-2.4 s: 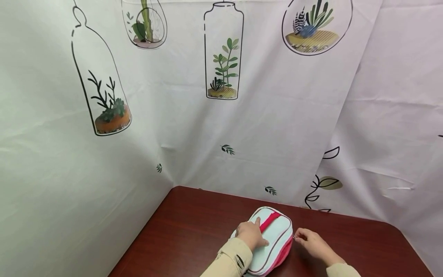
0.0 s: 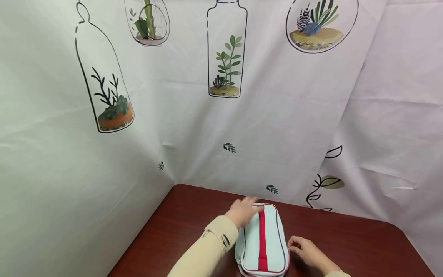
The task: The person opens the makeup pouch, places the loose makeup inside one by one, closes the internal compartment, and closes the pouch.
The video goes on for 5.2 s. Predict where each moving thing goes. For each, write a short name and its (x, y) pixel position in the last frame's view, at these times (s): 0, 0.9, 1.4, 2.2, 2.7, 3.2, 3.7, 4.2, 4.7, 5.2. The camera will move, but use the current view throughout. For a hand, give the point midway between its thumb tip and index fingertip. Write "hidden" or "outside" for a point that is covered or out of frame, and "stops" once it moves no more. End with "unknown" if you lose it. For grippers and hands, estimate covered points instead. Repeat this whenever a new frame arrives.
right hand: (288, 254) (290, 248) (295, 249) (296, 249) (297, 249) (298, 250) (299, 253) (298, 256) (298, 260) (296, 264)

